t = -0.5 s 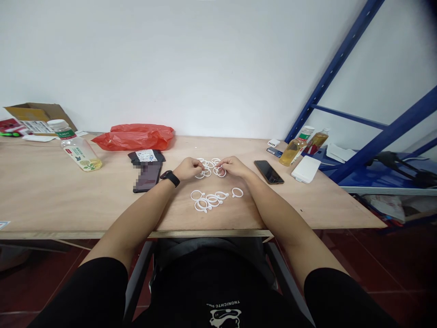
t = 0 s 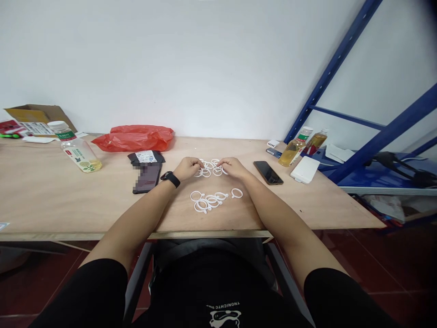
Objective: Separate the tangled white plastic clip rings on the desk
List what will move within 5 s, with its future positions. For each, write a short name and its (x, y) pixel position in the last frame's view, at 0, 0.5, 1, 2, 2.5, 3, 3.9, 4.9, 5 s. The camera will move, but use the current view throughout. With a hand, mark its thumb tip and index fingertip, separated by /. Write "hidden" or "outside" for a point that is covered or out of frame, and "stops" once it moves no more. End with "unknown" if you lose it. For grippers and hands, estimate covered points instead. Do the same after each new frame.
white plastic clip ring: (196, 195) (196, 195) (201, 185) (206, 187) (205, 178) (206, 178) (204, 175) hidden hidden
white plastic clip ring: (221, 196) (221, 196) (220, 195) (219, 179) (217, 176) (218, 176) (219, 175) hidden hidden
left hand: (198, 166)/(204, 168) (206, 179)/(207, 176) (204, 187)/(206, 185) (209, 183)/(208, 180) (207, 175)/(212, 173) (205, 174)/(211, 174) (201, 167)/(207, 172) (202, 168)/(204, 169) (201, 167)/(204, 169)
right hand: (223, 165)/(216, 166) (221, 162)/(218, 160) (222, 192)/(222, 188) (219, 181)/(220, 182) (218, 175)/(216, 173) (217, 171)/(214, 170) (223, 165)/(217, 168) (225, 162)/(220, 158) (224, 162)/(220, 158)

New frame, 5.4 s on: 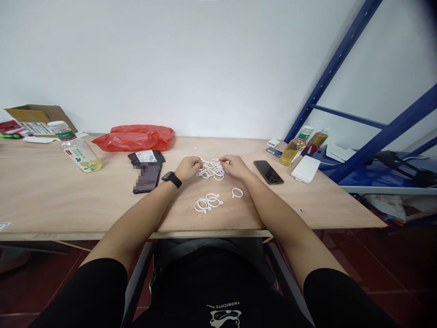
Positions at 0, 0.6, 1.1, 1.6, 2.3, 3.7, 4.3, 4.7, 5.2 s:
white plastic clip ring: (214, 201) (214, 201) (211, 181) (206, 177) (205, 174) (205, 174) hidden hidden hidden
white plastic clip ring: (237, 192) (237, 192) (232, 189) (225, 186) (219, 174) (220, 175) hidden hidden hidden
white plastic clip ring: (211, 197) (212, 198) (210, 192) (210, 192) (210, 192) (210, 192) (211, 186) (207, 174) (197, 177)
left hand: (198, 165)/(203, 168) (219, 197)/(220, 190) (216, 185)/(216, 183) (210, 174)/(213, 172) (203, 165)/(207, 164) (206, 165)/(208, 163) (215, 189)/(216, 189) (211, 166)/(212, 162) (206, 161)/(205, 161)
right hand: (222, 163)/(218, 161) (225, 168)/(220, 167) (231, 189)/(229, 188) (221, 185)/(218, 185) (218, 166)/(220, 164) (221, 165)/(220, 160) (228, 161)/(222, 159) (226, 162)/(219, 160) (212, 194)/(205, 192)

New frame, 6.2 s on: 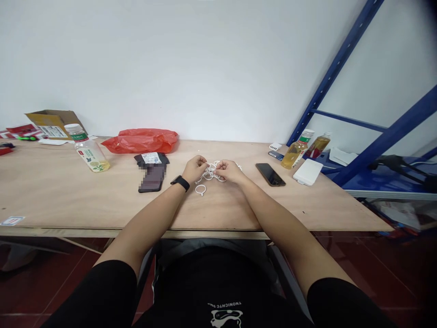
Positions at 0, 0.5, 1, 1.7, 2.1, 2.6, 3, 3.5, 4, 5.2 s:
white plastic clip ring: (200, 190) (200, 190) (200, 190) (200, 190) (200, 190) (200, 190) (200, 190) (205, 190) (211, 175) hidden
left hand: (205, 165)/(206, 163) (205, 164)/(209, 161) (207, 166)/(213, 163) (206, 168)/(211, 167) (205, 165)/(211, 166) (207, 168)/(210, 165) (205, 170)/(205, 170) (207, 187)/(206, 186) (209, 168)/(213, 166) (212, 186)/(208, 164)
right hand: (212, 173)/(216, 168) (216, 164)/(216, 161) (221, 167)/(218, 165) (223, 168)/(222, 170) (224, 166)/(221, 168) (223, 167)/(217, 166) (221, 169)/(215, 168) (226, 165)/(222, 156) (213, 168)/(212, 172) (225, 167)/(219, 162)

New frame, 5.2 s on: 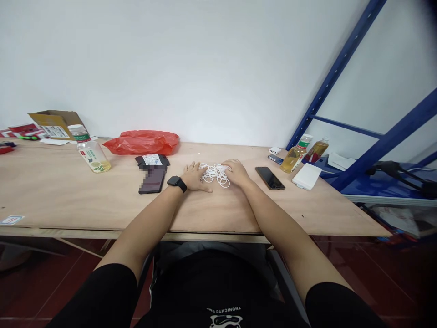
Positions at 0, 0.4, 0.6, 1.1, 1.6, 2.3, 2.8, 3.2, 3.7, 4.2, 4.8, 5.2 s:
pile of tangled white clip rings: (216, 173) (214, 171) (214, 169) (214, 163) (215, 160) stops
white plastic clip ring: hidden hidden hidden hidden hidden (224, 171) (223, 174) (217, 180) (217, 177) (217, 179) (217, 180) (217, 185)
left hand: (212, 189)/(208, 167) (214, 184)/(208, 166) (215, 179)/(209, 166) (217, 172)/(211, 160) (216, 167)/(211, 156) (213, 167)/(209, 161) (212, 170)/(213, 170) (214, 179)/(215, 177) (212, 175)/(212, 177) (213, 177)/(212, 178) (213, 178)/(212, 180) (213, 184)/(212, 184)
right hand: (225, 169)/(219, 164) (215, 177)/(217, 165) (214, 175)/(215, 163) (215, 167)/(216, 158) (216, 165)/(219, 155) (227, 167)/(229, 168) (227, 173)/(227, 175) (221, 175)/(220, 178) (225, 170)/(224, 171) (225, 169)/(225, 169) (216, 170)/(214, 168) (217, 170)/(216, 170)

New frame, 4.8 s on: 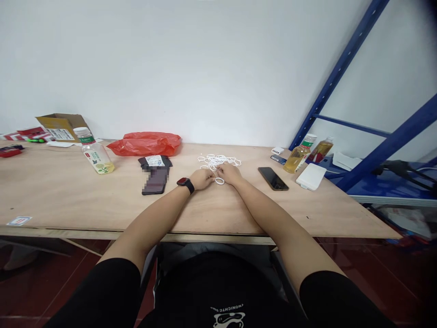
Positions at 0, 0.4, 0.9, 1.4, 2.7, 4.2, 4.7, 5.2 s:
white plastic clip ring: (214, 168) (214, 169) (214, 169) (215, 171) (219, 180) (216, 193) stops
white plastic clip ring: hidden hidden hidden hidden (205, 168) (214, 174) stops
left hand: (215, 179)/(214, 180) (215, 185)/(214, 185) (215, 184)/(212, 183) (213, 172)/(213, 172) (203, 169)/(204, 167) (216, 173)/(213, 173) stops
right hand: (218, 170)/(216, 169) (219, 170)/(218, 171) (220, 172)/(219, 172) (215, 172)/(214, 171) (218, 180)/(216, 179) (216, 172)/(213, 171) (216, 171)/(214, 172) (217, 172)/(216, 175)

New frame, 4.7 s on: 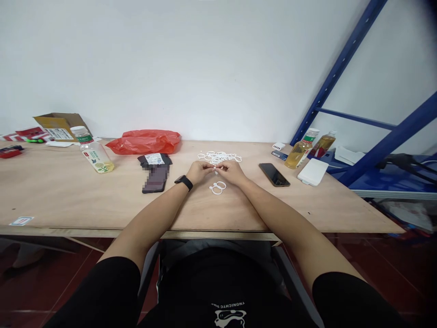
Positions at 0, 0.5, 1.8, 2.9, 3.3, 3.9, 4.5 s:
white plastic clip ring: (215, 169) (216, 170) (203, 188) stops
white plastic clip ring: hidden hidden (214, 163) (214, 167) (214, 169) (213, 169) (211, 181)
left hand: (216, 169)/(215, 169) (216, 169)/(215, 170) (209, 164)/(209, 161) (216, 169)/(214, 168) (215, 167)/(214, 168) (214, 167)/(214, 169) (214, 178)/(216, 179)
right hand: (217, 169)/(215, 169) (217, 169)/(217, 172) (216, 169)/(214, 170) (216, 168)/(211, 166) (216, 168)/(215, 169) (216, 168)/(215, 170) (229, 167)/(226, 163)

